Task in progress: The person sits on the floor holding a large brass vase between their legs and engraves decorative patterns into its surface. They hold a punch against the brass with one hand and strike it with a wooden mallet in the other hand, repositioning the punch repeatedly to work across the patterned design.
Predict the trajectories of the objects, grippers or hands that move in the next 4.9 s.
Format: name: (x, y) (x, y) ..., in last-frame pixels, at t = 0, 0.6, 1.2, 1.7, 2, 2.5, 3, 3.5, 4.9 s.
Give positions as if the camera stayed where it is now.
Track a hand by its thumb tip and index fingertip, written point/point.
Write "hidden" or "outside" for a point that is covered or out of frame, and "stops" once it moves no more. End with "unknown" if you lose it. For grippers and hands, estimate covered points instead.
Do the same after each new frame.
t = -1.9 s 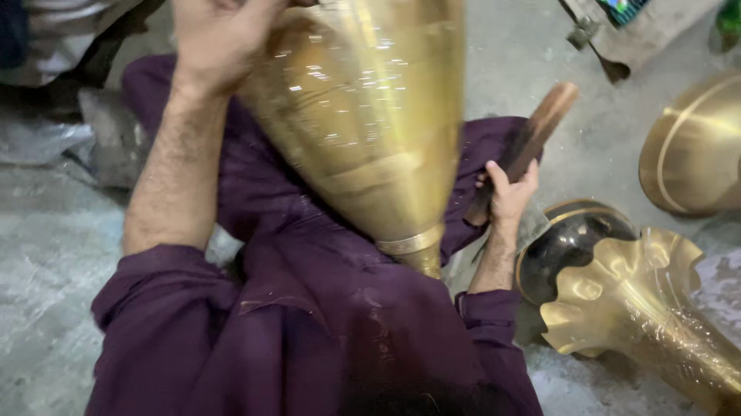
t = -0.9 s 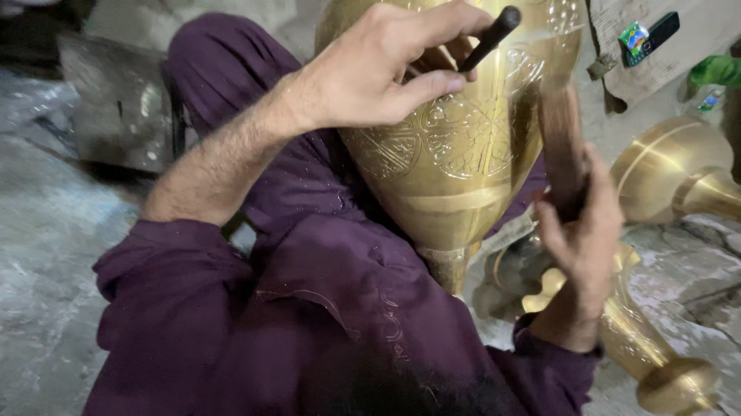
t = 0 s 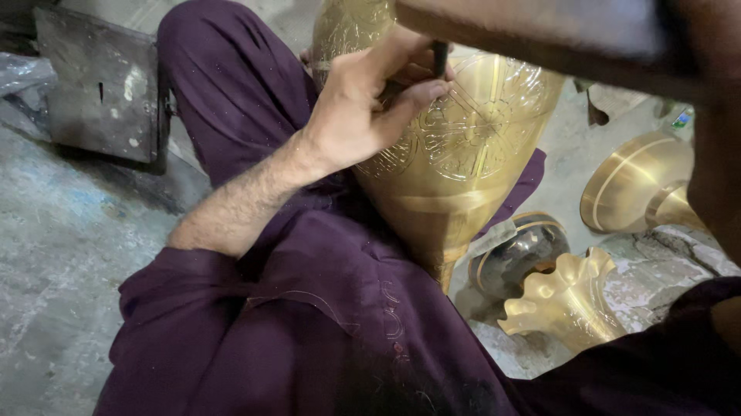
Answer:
dark metal punch: (440, 58) (401, 71) (398, 68) (408, 78) (418, 56) (474, 52) (512, 94) (504, 110) (503, 166)
wooden mallet stick: (550, 40) (533, 31) (409, 20) (472, 39) (487, 12) (617, 54) (651, 128) (581, 154) (586, 234)
left hand: (438, 89)/(438, 45) (423, 99)/(406, 66) (429, 92)/(412, 73) (429, 95)/(408, 74) (434, 91)/(425, 65) (451, 95)/(474, 44) (469, 113)/(524, 86) (469, 128)/(507, 96) (458, 165)/(510, 163)
right hand: (650, 83)/(630, 2) (652, 72)/(623, 9) (609, 80)/(555, 8) (591, 55)/(542, 4) (664, 61)/(605, 14) (720, 122)/(723, 51) (610, 167)/(675, 147) (581, 194)/(643, 168) (533, 222)/(592, 220)

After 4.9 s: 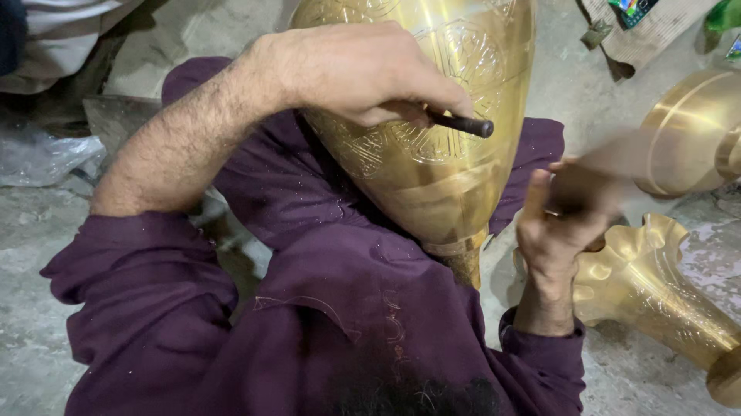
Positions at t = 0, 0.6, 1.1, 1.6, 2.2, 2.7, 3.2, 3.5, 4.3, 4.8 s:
dark metal punch: (461, 124) (457, 146) (466, 138) (466, 107) (430, 66) (424, 43) (428, 45) (442, 78) (462, 76) (416, 52)
wooden mallet stick: (596, 176) (546, 201) (570, 194) (668, 166) (688, 38) (534, 62) (688, 25) (556, 72) (607, 107) (538, 37)
left hand: (417, 135)/(466, 119) (415, 133)/(465, 139) (427, 137)/(472, 133) (424, 123)/(483, 103) (409, 99)/(425, 53) (417, 85)/(422, 28) (403, 84)/(418, 36) (424, 99)/(463, 53) (423, 102)/(475, 63) (396, 82)/(416, 27)
right hand: (541, 179)/(592, 158) (528, 182)/(570, 182) (525, 191)/(593, 173) (568, 181)/(636, 152) (634, 98)/(664, 37) (581, 120)/(596, 42) (659, 87)/(659, 37) (637, 114)/(682, 64) (583, 132)/(654, 97) (634, 72)/outside

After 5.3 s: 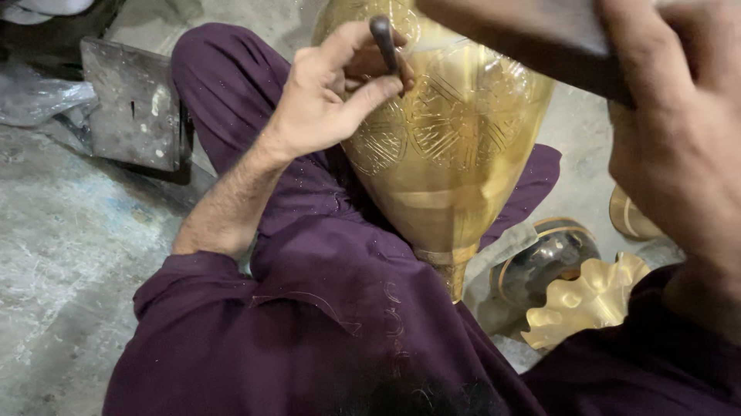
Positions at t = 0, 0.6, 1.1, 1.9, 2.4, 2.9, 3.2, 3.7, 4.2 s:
dark metal punch: (386, 46) (486, 78) (474, 58) (408, 36) (393, 37) (245, 11) outside outside hidden
wooden mallet stick: (538, 40) (720, 86) outside outside outside (609, 86) (557, 139) (554, 116) (564, 90)
left hand: (398, 81)/(405, 40) (453, 109)/(491, 61) (445, 94)/(481, 35) (419, 77)/(420, 29) (409, 72)/(401, 26) (284, 25)/outside outside outside (720, 209)/outside
right hand: (640, 95)/(625, 25) (655, 165)/(712, 117) (707, 64)/(699, 8) outside outside (571, 128)/(600, 98) (518, 153)/(539, 136) (525, 123)/(540, 107) (524, 110)/(542, 96)

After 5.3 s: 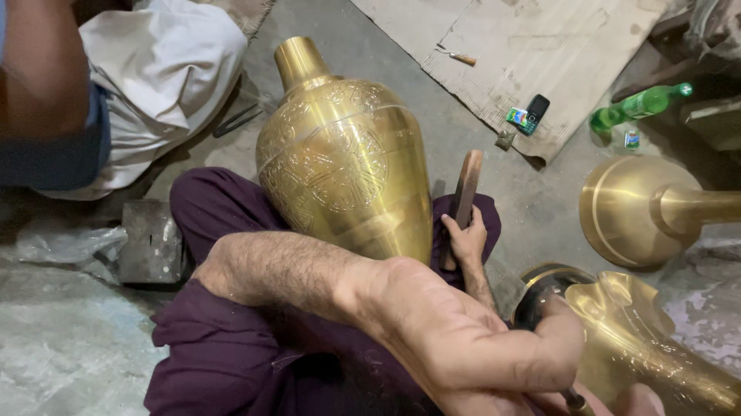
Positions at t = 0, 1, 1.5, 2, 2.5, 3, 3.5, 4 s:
dark metal punch: (574, 400) (242, 161) (367, 150) (367, 157) (363, 144) (373, 155) (369, 154) (363, 152)
wooden mallet stick: (463, 199) (465, 209) (450, 234) (427, 234) (429, 219) (478, 174) (438, 157) (417, 162)
left hand: (553, 361)/(611, 356) (250, 167)/(243, 150) (353, 168)/(375, 148) (350, 170)/(378, 150) (349, 165)/(368, 135) (354, 170)/(379, 146) (346, 166)/(371, 145) (346, 167)/(365, 144)
right hand: (440, 209)/(462, 196) (446, 213)/(454, 206) (428, 285)/(456, 253) (409, 285)/(436, 249) (417, 273)/(445, 233) (449, 243)/(489, 204) (443, 231)/(461, 181) (446, 224)/(459, 173)

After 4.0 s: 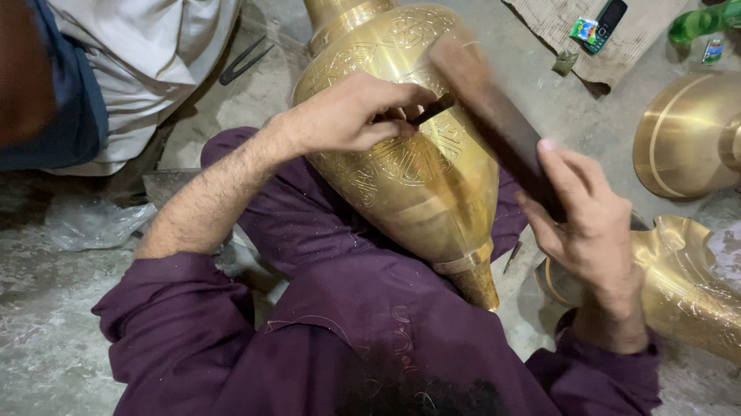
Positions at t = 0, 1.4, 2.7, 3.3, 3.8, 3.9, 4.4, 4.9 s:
dark metal punch: (431, 111) (441, 137) (431, 189) (426, 184) (431, 179) (431, 179) (430, 164) (435, 125)
wooden mallet stick: (498, 121) (543, 145) (469, 212) (462, 208) (511, 228) (471, 197) (510, 203) (484, 175)
left hand: (408, 130)/(433, 101) (413, 151)/(446, 130) (400, 163)/(434, 189) (398, 170)/(432, 187) (399, 162)/(434, 176) (400, 159)/(433, 175) (401, 153)/(434, 158) (411, 142)/(438, 123)
right hand: (527, 193)/(561, 142) (499, 217)/(544, 190) (444, 257)/(483, 260) (439, 251)/(483, 257) (440, 248)/(486, 245) (439, 246)/(488, 240) (444, 242)/(485, 229) (458, 242)/(497, 208)

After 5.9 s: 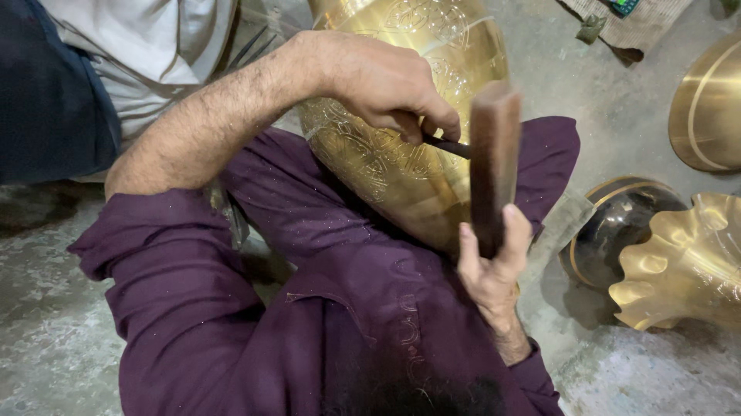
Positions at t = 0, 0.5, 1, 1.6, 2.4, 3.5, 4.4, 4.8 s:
dark metal punch: (447, 146) (440, 131) (446, 112) (445, 116) (436, 138) (444, 114) (433, 110) (438, 141)
wooden mallet stick: (493, 168) (529, 166) (487, 148) (575, 144) (485, 147) (568, 131) (557, 114) (534, 159)
left hand: (414, 149)/(450, 142) (409, 144)/(447, 126) (418, 130)/(457, 103) (419, 132)/(454, 106) (406, 149)/(443, 134) (419, 133)/(452, 105) (403, 130)/(438, 102) (404, 147)/(446, 134)
right hand: (469, 234)/(521, 221) (477, 225)/(530, 212) (473, 222)/(509, 186) (508, 214)/(561, 187) (473, 222)/(517, 206) (519, 209)/(574, 182) (512, 199)/(564, 169) (489, 220)/(540, 201)

